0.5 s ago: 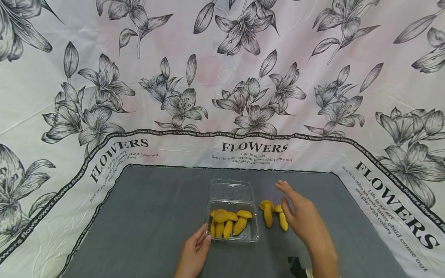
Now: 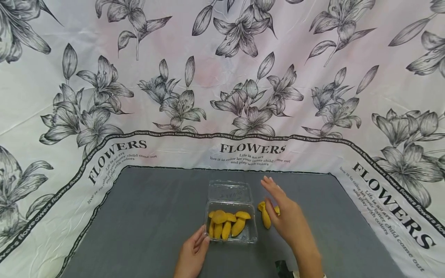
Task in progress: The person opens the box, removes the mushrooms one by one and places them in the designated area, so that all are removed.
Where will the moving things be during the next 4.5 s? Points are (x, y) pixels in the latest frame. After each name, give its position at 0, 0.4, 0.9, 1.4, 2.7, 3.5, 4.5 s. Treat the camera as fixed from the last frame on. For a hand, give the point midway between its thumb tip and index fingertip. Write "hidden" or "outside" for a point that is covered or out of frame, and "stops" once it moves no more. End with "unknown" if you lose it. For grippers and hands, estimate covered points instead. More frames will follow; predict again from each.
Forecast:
yellow mushroom: (218, 225) (218, 225) (218, 225) (218, 225) (218, 226) (228, 221) (234, 219)
right hand: (266, 190) (245, 200) (226, 215) (222, 218) (222, 218) (227, 212) (237, 206)

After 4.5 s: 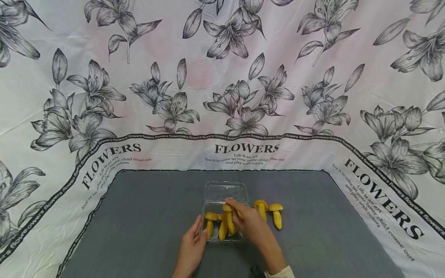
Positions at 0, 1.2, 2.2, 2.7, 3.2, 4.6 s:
yellow mushroom: (229, 219) (250, 210) (275, 204) (283, 205) (289, 208) (292, 212)
right hand: (232, 205) (253, 199) (279, 193) (288, 194) (293, 196) (296, 203)

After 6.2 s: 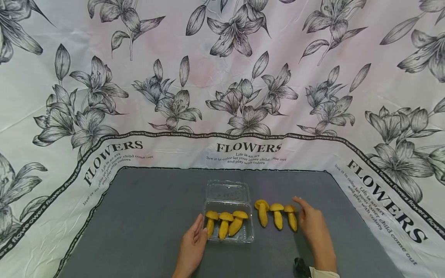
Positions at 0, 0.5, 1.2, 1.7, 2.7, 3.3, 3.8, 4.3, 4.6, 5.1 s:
right hand: (300, 203) (293, 200) (265, 197) (241, 203) (215, 215) (214, 215) (215, 215) (214, 213) (213, 212) (217, 207)

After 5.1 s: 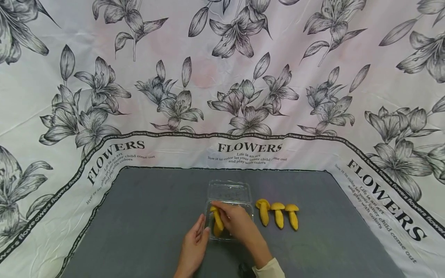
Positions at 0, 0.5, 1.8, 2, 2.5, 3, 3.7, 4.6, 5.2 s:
yellow mushroom: (217, 218) (224, 215) (257, 214) (263, 214) (269, 223) (272, 232) (271, 236) (272, 240) (274, 241)
right hand: (219, 206) (224, 203) (260, 203) (267, 204) (272, 212) (274, 221) (272, 224) (272, 228) (272, 228)

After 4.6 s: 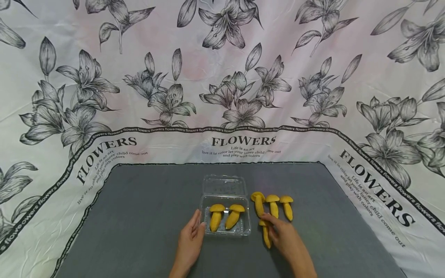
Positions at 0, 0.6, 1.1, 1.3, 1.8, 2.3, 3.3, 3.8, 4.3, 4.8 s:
right hand: (267, 220) (267, 221) (266, 216) (262, 212) (246, 205) (226, 209) (218, 211) stops

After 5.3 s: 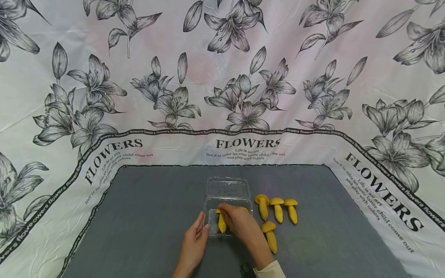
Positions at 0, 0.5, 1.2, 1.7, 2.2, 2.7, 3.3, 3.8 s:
yellow mushroom: (222, 220) (226, 217) (238, 215) (251, 213) (266, 213) (279, 218) (287, 226) (287, 230)
right hand: (224, 209) (229, 205) (240, 203) (253, 201) (269, 202) (282, 206) (288, 213) (289, 217)

